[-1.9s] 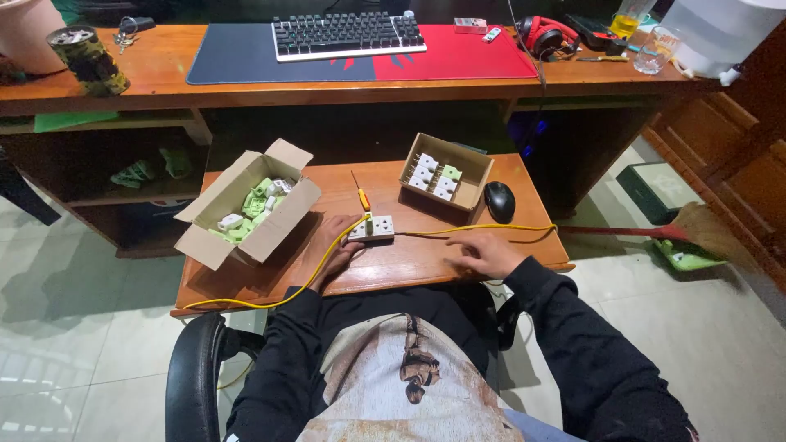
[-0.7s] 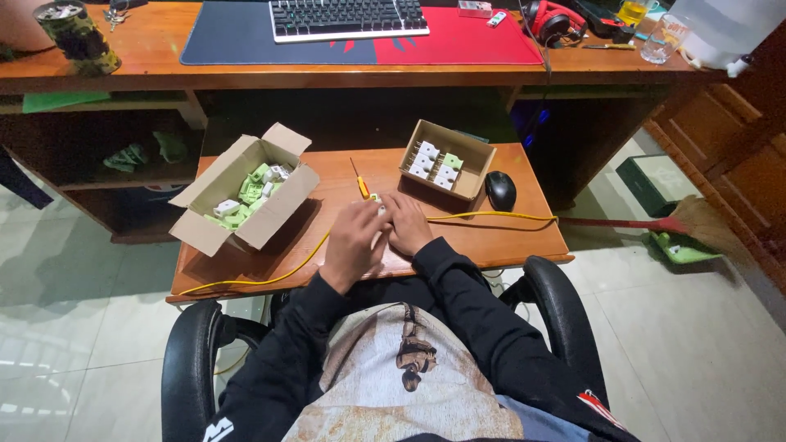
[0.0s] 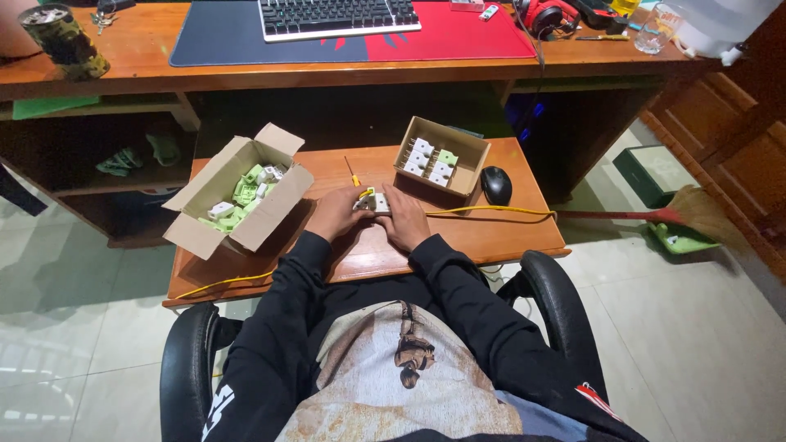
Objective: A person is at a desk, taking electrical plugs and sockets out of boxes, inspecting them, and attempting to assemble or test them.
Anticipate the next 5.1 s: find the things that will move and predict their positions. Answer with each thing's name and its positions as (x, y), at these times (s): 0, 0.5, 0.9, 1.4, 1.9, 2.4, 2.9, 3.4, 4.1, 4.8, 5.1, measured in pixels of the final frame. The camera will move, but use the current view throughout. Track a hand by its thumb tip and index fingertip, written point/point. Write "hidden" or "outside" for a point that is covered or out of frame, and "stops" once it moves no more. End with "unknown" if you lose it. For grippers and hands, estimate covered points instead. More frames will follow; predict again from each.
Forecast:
white power strip: (376, 205) (377, 205) (379, 206) (379, 206) (378, 206) (376, 216) (405, 193) stops
green plug: (370, 199) (366, 200) (365, 200) (366, 201) (367, 200) (347, 190) (347, 198) (340, 189) (340, 183) (342, 186) (348, 190)
yellow-handled screwdriver: (355, 178) (355, 178) (355, 178) (355, 178) (355, 178) (355, 178) (355, 178) (355, 178) (360, 200) (382, 202) (383, 205)
yellow cable: (264, 275) (262, 284) (264, 284) (265, 284) (266, 286) (256, 302) (252, 304) (254, 301) stops
left hand: (372, 213)/(372, 193) (371, 213)/(368, 189) (369, 209)/(368, 190) (368, 212)/(366, 195) (368, 209)/(365, 195) (358, 198)/(350, 182) (349, 202)/(349, 189) (346, 194)/(341, 182) (346, 190)/(338, 184) (347, 195)/(339, 189) (352, 199)/(345, 193)
right hand: (376, 217)/(382, 182) (376, 222)/(376, 193) (374, 220)/(377, 192) (373, 221)/(379, 195) (372, 220)/(378, 194) (383, 230)/(389, 202) (409, 212)/(424, 187) (398, 211)/(404, 198) (360, 217)/(360, 205) (395, 203)/(390, 204) (394, 206)/(389, 206)

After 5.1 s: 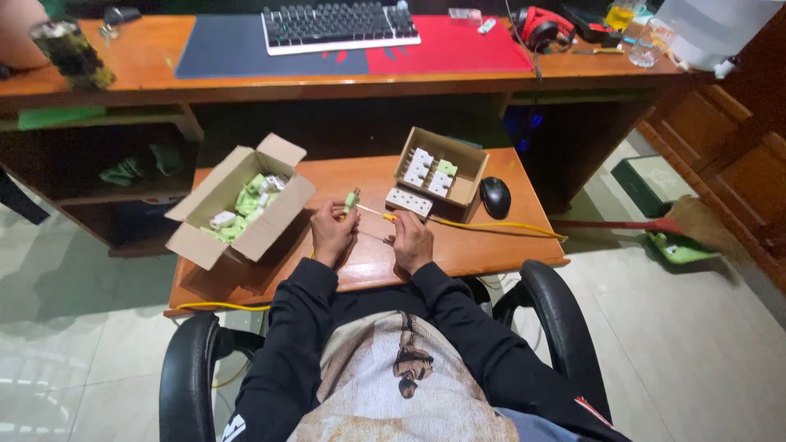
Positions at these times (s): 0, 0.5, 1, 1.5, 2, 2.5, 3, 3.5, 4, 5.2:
right hand: (397, 216)/(391, 216) (399, 216)/(391, 214) (396, 215)/(389, 207) (399, 215)/(398, 202) (398, 216)/(399, 202) (398, 216)/(396, 202) (398, 217)/(395, 202) (398, 215)/(395, 198) stops

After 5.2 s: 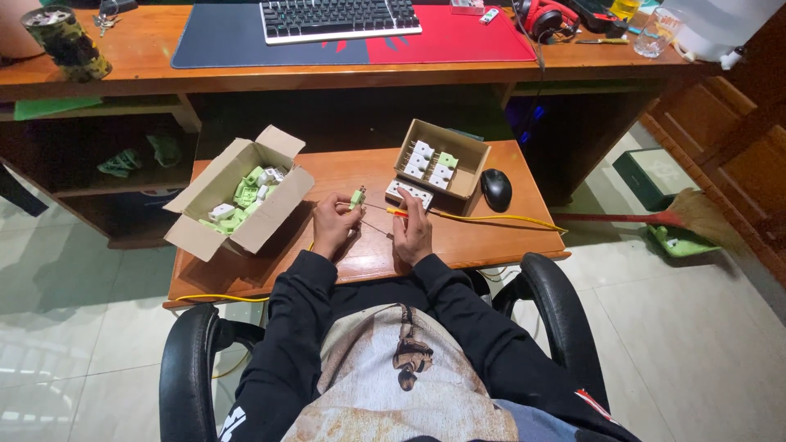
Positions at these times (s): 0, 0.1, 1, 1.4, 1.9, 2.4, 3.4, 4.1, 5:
right hand: (395, 215)/(398, 188) (390, 215)/(399, 186) (398, 211)/(396, 190) (400, 208)/(398, 191) (400, 209)/(398, 190) (398, 210)/(397, 190) (398, 209)/(396, 191) (394, 218)/(392, 198) (384, 217)/(384, 208)

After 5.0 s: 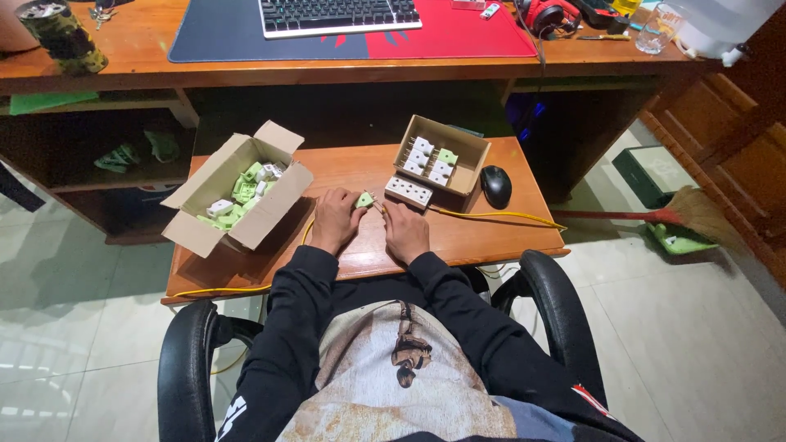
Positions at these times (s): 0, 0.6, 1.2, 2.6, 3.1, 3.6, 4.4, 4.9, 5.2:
left hand: (367, 209)/(361, 196) (366, 210)/(361, 195) (367, 203)/(366, 192) (372, 202)/(369, 198) (372, 203)/(370, 199) (372, 206)/(372, 195) (360, 202)/(368, 194) (361, 193)/(357, 185) (362, 195)/(357, 188)
right hand: (382, 213)/(382, 204) (383, 215)/(382, 208) (383, 217)/(382, 209) (389, 229)/(391, 223) (389, 217)/(387, 211) (388, 217)/(386, 210) (390, 215)/(387, 207) stops

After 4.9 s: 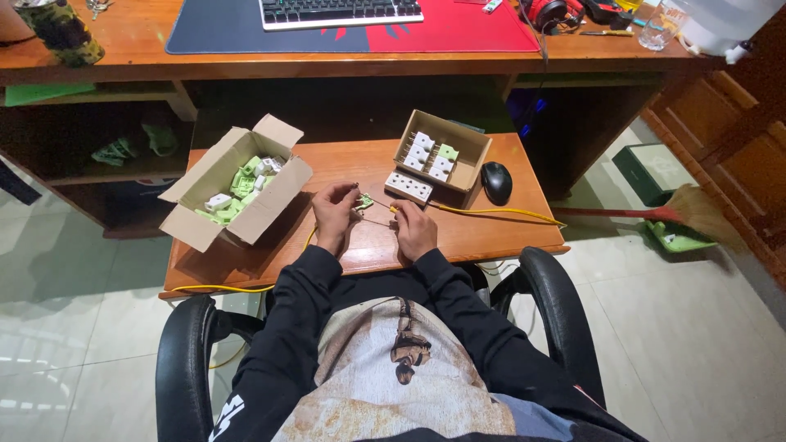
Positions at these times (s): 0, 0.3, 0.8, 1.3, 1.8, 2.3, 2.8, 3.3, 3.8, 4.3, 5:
right hand: (396, 209)/(391, 203) (395, 210)/(389, 205) (392, 212)/(390, 194) (394, 212)/(393, 191) (393, 214)/(393, 190) (393, 214)/(393, 191) (392, 215)/(391, 192) (396, 211)/(392, 190) (399, 205)/(398, 187) (392, 208)/(387, 198) (399, 208)/(395, 191)

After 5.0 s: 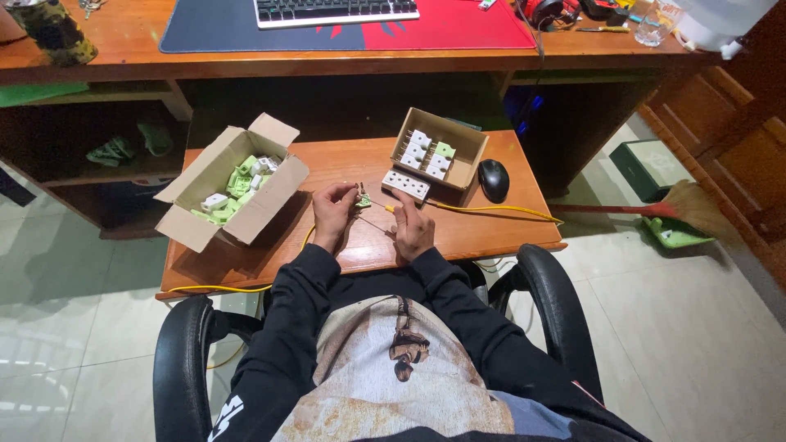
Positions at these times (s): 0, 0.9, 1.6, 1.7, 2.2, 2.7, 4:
yellow-handled screwdriver: (389, 207) (389, 209) (393, 208) (393, 208) (392, 204) (399, 197) (403, 196)
left hand: (356, 187)/(354, 182) (358, 189)/(352, 171) (359, 191)/(352, 170) (359, 190)/(352, 170) (362, 192)/(354, 171) (348, 185)/(348, 157) (365, 193)/(366, 190)
right hand: (398, 206)/(394, 189) (393, 209)/(391, 189) (391, 211)/(393, 185) (388, 211)/(393, 186) (395, 207)/(393, 186) (403, 203)/(403, 182) (407, 200)/(408, 181)

